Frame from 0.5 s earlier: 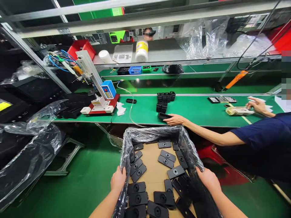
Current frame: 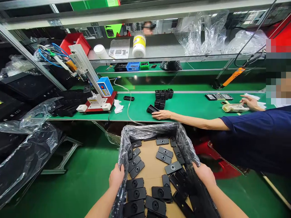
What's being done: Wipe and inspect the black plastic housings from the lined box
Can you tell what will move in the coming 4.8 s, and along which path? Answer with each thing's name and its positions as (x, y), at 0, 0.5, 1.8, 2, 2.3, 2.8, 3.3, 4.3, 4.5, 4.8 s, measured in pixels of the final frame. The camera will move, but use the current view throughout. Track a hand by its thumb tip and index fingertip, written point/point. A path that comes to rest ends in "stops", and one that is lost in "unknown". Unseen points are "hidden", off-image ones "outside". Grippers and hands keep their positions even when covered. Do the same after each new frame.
black plastic housing: (153, 110) (153, 110) (164, 107) (164, 115) (156, 139) (149, 212) hidden hidden hidden hidden
left hand: (122, 165)/(120, 167) (127, 159)/(121, 151) (151, 124)/(145, 118) (150, 133)/(146, 129) (144, 153)/(143, 143) (138, 174)/(139, 168) (134, 193)/(140, 198) outside/(137, 217) outside/(137, 217) outside/(137, 214)
right hand: (193, 162)/(196, 166) (194, 163)/(196, 167) (194, 163)/(196, 168) (193, 163)/(196, 167) (193, 162)/(196, 166) (189, 165)/(193, 159) (170, 199)/(158, 193) (160, 217)/(154, 211) outside/(154, 215) outside/(154, 217)

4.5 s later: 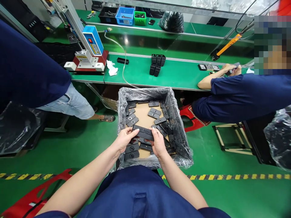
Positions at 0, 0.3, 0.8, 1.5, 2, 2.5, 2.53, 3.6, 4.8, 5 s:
black plastic housing: (144, 134) (143, 135) (145, 132) (145, 134) (148, 137) (148, 141) (148, 142) (146, 137) (141, 137) (141, 137)
left hand: (141, 129)/(139, 131) (139, 127)/(139, 130) (119, 123)/(123, 133) (129, 118)/(131, 118) (132, 131)/(136, 141) (140, 130)/(142, 122) (142, 130)/(144, 122) (137, 127)/(138, 126) (136, 127)/(129, 125) (136, 126)/(129, 125)
right hand: (153, 128)/(150, 130) (153, 130)/(149, 131) (156, 129)/(152, 131) (156, 133)/(151, 134) (155, 135)/(148, 137) (152, 138)/(144, 144) (152, 139)/(144, 145) (152, 139)/(144, 144) (148, 140)/(142, 143) (147, 140)/(143, 143)

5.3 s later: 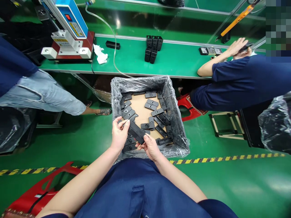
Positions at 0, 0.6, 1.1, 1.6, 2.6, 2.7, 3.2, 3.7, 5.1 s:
black plastic housing: (136, 131) (139, 129) (138, 129) (137, 135) (142, 146) (142, 151) (145, 140) (170, 143) (182, 137)
left hand: (129, 121)/(123, 118) (141, 136)/(127, 123) (137, 133)/(127, 122) (129, 124)/(137, 126) (140, 136)/(149, 139) (140, 136)/(148, 140) (143, 127)/(150, 131) (165, 129)/(162, 130) (177, 127)/(171, 125)
right hand: (144, 135)/(139, 136) (148, 131)/(141, 131) (149, 132)/(144, 130) (137, 148)/(143, 140) (141, 166)/(148, 155) (142, 165)/(147, 155) (144, 154)/(150, 148) (177, 154)/(174, 149) unknown

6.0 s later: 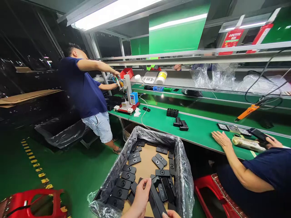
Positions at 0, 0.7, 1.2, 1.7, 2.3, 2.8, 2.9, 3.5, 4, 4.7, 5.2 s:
black plastic housing: (156, 199) (158, 194) (160, 194) (158, 191) (155, 191) (154, 189) (154, 189) (153, 185) (155, 179) (164, 174) (165, 174)
left hand: (151, 178)/(153, 181) (152, 176)/(154, 177) (153, 174)/(155, 175) (152, 176)/(153, 175) (151, 176)/(159, 179) (150, 171)/(158, 175) (149, 171)/(158, 175) (149, 166)/(155, 162) (150, 161)/(153, 161) (156, 162)/(159, 162) (157, 163)/(161, 163)

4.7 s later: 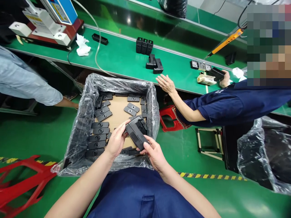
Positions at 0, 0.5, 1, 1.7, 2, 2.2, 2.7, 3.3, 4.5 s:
black plastic housing: (137, 133) (138, 131) (162, 108) (162, 108) (162, 108) (162, 108) (161, 115) (156, 122) (151, 123)
left hand: (126, 124)/(131, 121) (127, 123)/(133, 121) (129, 125)/(130, 121) (119, 148)/(119, 153) (128, 136)/(128, 138) (143, 117)/(139, 117) (158, 119)/(150, 114) (152, 129)/(144, 124) (152, 136)/(141, 128)
right hand: (144, 143)/(142, 136) (149, 139)/(144, 137) (167, 121)/(157, 124) (147, 137)/(146, 140) (148, 137)/(146, 141) (149, 137)/(148, 140) (155, 134)/(152, 136) (153, 129)/(149, 125) (151, 128)/(148, 132)

